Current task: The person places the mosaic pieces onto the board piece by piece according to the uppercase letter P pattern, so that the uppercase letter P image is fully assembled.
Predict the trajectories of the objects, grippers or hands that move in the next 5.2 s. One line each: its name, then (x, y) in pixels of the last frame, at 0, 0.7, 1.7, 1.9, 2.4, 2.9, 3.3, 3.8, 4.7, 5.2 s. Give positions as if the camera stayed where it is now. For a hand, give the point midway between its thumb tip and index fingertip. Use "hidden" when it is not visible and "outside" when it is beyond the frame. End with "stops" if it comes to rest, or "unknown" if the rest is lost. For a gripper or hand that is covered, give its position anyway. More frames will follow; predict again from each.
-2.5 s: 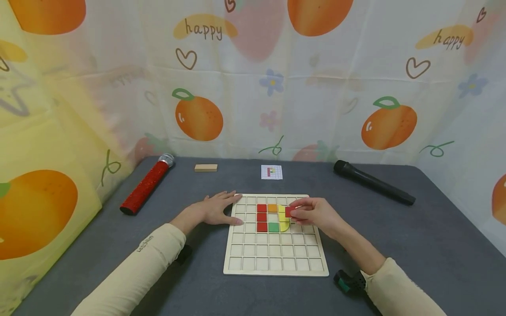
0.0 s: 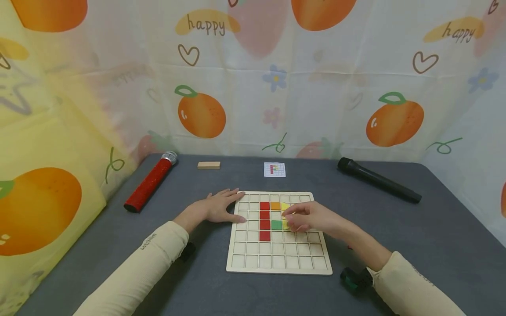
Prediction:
red square mosaic tile: (355, 244) (355, 244) (356, 240) (355, 235) (339, 234) (310, 235) (286, 239) (271, 243) (266, 244) (266, 245)
right hand: (280, 217) (321, 222) (340, 237) (341, 234) (330, 231) (303, 233) (280, 236) (265, 238) (261, 239) (300, 204)

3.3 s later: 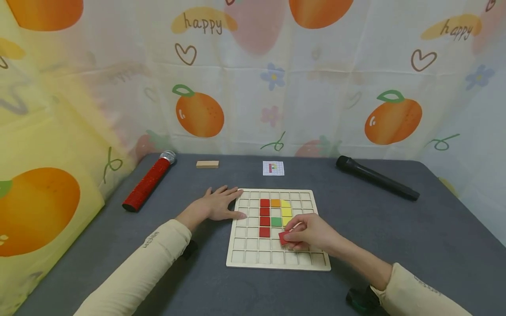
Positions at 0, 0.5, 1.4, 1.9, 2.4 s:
red square mosaic tile: (285, 238) (270, 242) (265, 243) stops
right hand: (278, 234) (264, 237) (260, 238) (299, 203) (312, 186)

